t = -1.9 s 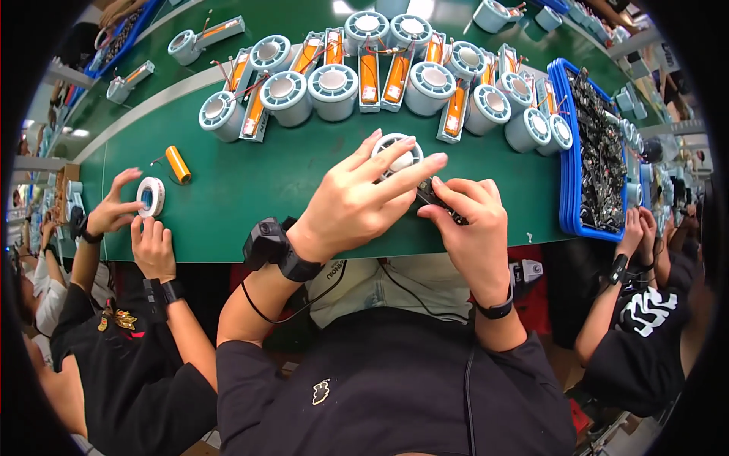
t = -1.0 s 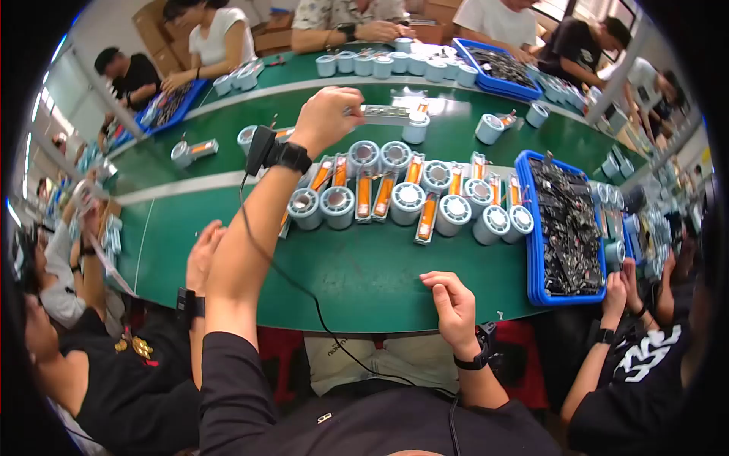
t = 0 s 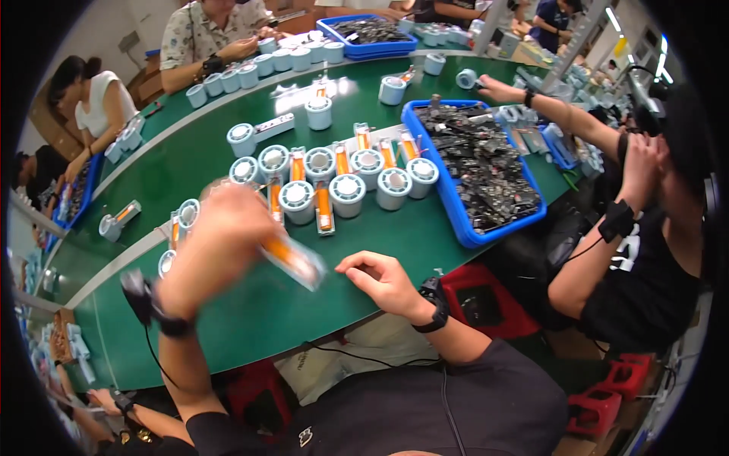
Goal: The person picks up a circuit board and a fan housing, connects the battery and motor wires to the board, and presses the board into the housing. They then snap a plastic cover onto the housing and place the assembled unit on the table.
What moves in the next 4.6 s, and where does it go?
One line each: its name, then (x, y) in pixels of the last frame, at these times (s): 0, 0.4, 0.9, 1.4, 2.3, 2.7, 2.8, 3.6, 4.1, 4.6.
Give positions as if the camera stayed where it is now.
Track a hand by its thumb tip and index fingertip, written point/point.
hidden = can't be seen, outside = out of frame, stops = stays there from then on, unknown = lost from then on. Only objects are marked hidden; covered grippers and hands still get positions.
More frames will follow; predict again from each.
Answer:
light blue fan housing with battery: (279, 249) (314, 273) stops
narrow black circuit board: hidden hidden hidden hidden (471, 177) (482, 166) (480, 160) (291, 321) (306, 297) (307, 301)
left hand: (257, 244)/(268, 220) (307, 356)/(306, 342) outside (222, 422)/(229, 409) (240, 376)/(251, 369) (244, 370)/(254, 364) (242, 368)/(252, 363) (288, 320)/(277, 292) (308, 302)/(310, 281) (310, 307)/(310, 285)
right hand: (351, 271)/(344, 270) (353, 268)/(346, 267) (399, 256)/(397, 252) (450, 177)/(444, 151) (480, 182)/(480, 168) (486, 172)/(490, 166) (489, 170)/(494, 165) (341, 321)/(342, 304) (322, 303)/(319, 274) (323, 303)/(317, 293)

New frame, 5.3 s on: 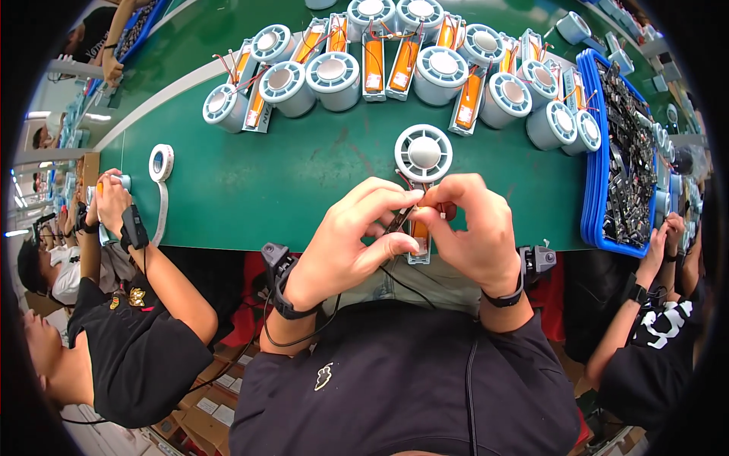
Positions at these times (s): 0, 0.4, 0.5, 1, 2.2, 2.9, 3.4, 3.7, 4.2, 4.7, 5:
narrow black circuit board: (399, 219) (390, 231) (378, 217) (402, 208) (408, 211) (409, 204) (409, 205) (403, 195) (368, 169) (378, 194) (393, 201)
left hand: (408, 235)/(417, 197) (405, 246)/(416, 207) (397, 235)/(405, 195) (401, 220)/(408, 189) (406, 213)/(412, 194) (406, 207)/(412, 192) (408, 208)/(412, 194) (399, 200)/(400, 175) (377, 175)/(374, 142) (372, 195)/(387, 169) (385, 212)/(399, 187)
right hand: (419, 211)/(429, 194) (418, 213)/(449, 169) (421, 211)/(452, 169) (430, 190)/(425, 178) (427, 208)/(420, 200) (417, 214)/(416, 197) (419, 208)/(418, 198) (410, 215)/(420, 192) (426, 237)/(415, 205) (429, 202)/(423, 192) (428, 198)/(420, 191)

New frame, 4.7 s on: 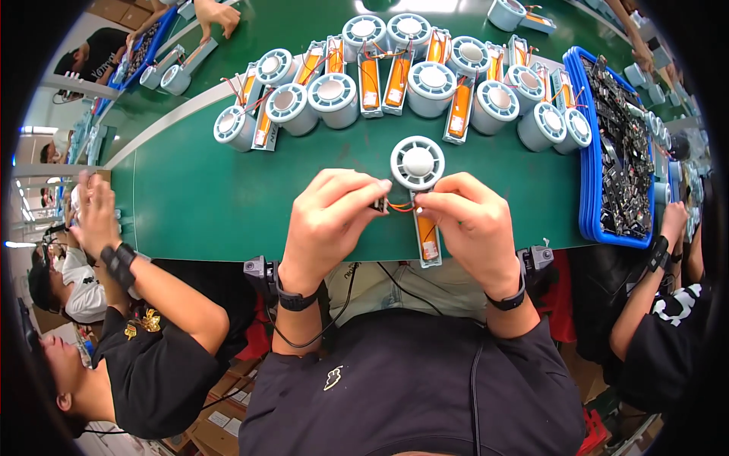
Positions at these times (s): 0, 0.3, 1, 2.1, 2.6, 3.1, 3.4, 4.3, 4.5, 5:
light blue fan housing with battery: (420, 187) (420, 187) (420, 187) (420, 187) (420, 187) (420, 187) (422, 181) (450, 192) (417, 159) (429, 177)
narrow black circuit board: (379, 204) (393, 210) (386, 181) (382, 177) (372, 173) (372, 186) (435, 226) (471, 192) (470, 197) (468, 210)
left hand: (374, 205)/(385, 180) (387, 221)/(398, 196) (397, 224)/(405, 201) (400, 224)/(407, 202) (398, 218)/(405, 202) (392, 213)/(391, 186) (419, 238)/(420, 199) (465, 196)/(461, 183) (460, 192)/(452, 183) (436, 216)/(434, 198)
right hand: (427, 208)/(421, 199) (426, 205)/(418, 198) (420, 214)/(413, 207) (418, 213)/(412, 205) (420, 226)/(408, 208) (440, 226)/(442, 213) (422, 255)/(420, 242) (473, 192)/(473, 184) (469, 194)/(467, 188) (467, 213)/(468, 199)

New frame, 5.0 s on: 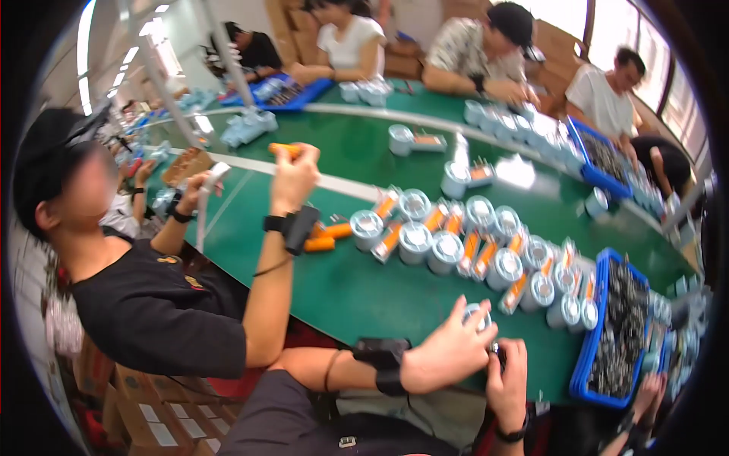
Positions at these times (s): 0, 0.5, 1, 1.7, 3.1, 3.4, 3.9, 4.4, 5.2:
light blue fan housing with battery: (481, 323) (484, 324) (486, 334) (358, 143) hidden (455, 174) (455, 174) (455, 174) hidden
narrow black circuit board: (497, 352) (494, 344) (494, 355) (372, 141) hidden (467, 169) (467, 169) (467, 169) hidden
light blue fan housing with battery: (464, 178) (464, 178) (464, 178) (464, 178) (458, 211) (393, 316) (415, 326) (464, 341) (472, 336)
light blue fan housing with battery: (412, 141) (412, 141) (412, 141) (412, 141) (479, 195) (423, 316) (401, 275) stops
left hand: (473, 352)/(476, 339) (468, 342)/(473, 337) (471, 343)/(471, 340) (372, 141)/(364, 133) (479, 225)/(473, 203) (377, 333)/(376, 315) (406, 328)/(415, 321) (440, 344)/(469, 341) (447, 354)/(446, 334)
right hand: (493, 356)/(497, 347) (491, 357)/(498, 336) (494, 361)/(490, 345) (498, 357)/(498, 344) (498, 358)/(496, 353) (499, 357)/(496, 352) (539, 366)/(540, 351) (614, 320)/(617, 318) (478, 362)/(485, 354)

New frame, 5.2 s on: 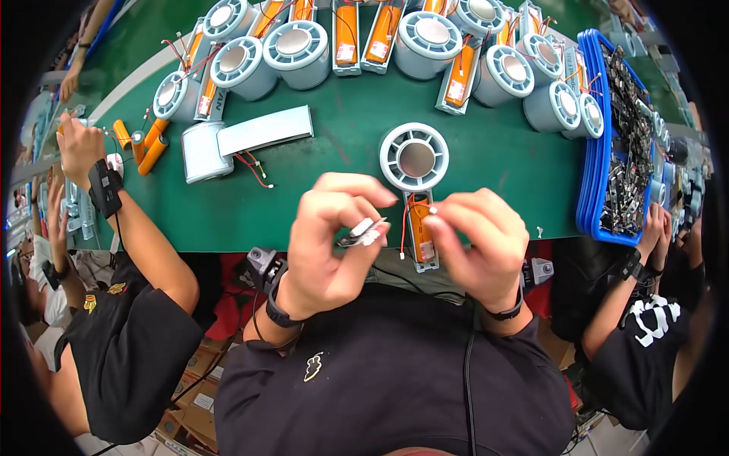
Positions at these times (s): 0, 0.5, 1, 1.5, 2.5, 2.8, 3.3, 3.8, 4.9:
narrow black circuit board: (362, 235) (394, 204) (392, 201) (379, 222) (373, 188) (366, 186) (390, 206) (397, 215) (374, 202)
left hand: (377, 226)/(355, 204) (389, 215)/(399, 183) (389, 214)/(405, 187) (399, 211)/(408, 192) (373, 191)/(380, 174) (372, 188)/(377, 172) (389, 214)/(394, 183) (396, 223)/(400, 192) (374, 206)/(372, 185)
right hand: (433, 218)/(441, 207) (411, 203)/(412, 196) (407, 200)/(413, 198) (411, 206)/(419, 205) (413, 231)/(409, 214) (435, 228)/(414, 216) (418, 206)/(409, 186) (428, 206)/(413, 194) (397, 230)/(428, 245)

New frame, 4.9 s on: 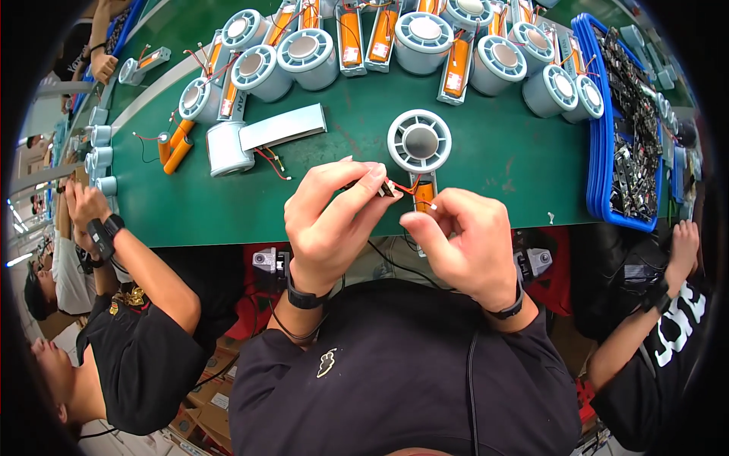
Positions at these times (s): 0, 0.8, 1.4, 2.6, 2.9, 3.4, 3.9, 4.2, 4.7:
light blue fan housing with battery: (420, 162) (420, 162) (420, 162) (420, 162) (420, 162) (428, 158) (437, 164) (426, 165) (423, 161)
narrow black circuit board: (385, 188) (396, 193) (382, 173) (409, 219) (409, 220) (459, 214) (471, 181) (464, 185) (447, 182)
left hand: (386, 194)/(381, 170) (395, 206)/(411, 180) (398, 210)/(410, 181) (414, 233)/(416, 199) (413, 232)/(417, 198) (418, 190)/(449, 167) (435, 183)/(435, 176) (424, 198)/(426, 184) (414, 191)/(424, 176)
right hand: (408, 214)/(439, 229) (423, 187)/(425, 182) (419, 197)/(415, 187) (424, 210)/(439, 202) (421, 208)/(442, 201) (458, 240)/(463, 221) (472, 200)/(464, 164) (473, 202)/(465, 162) (457, 201)/(461, 164)

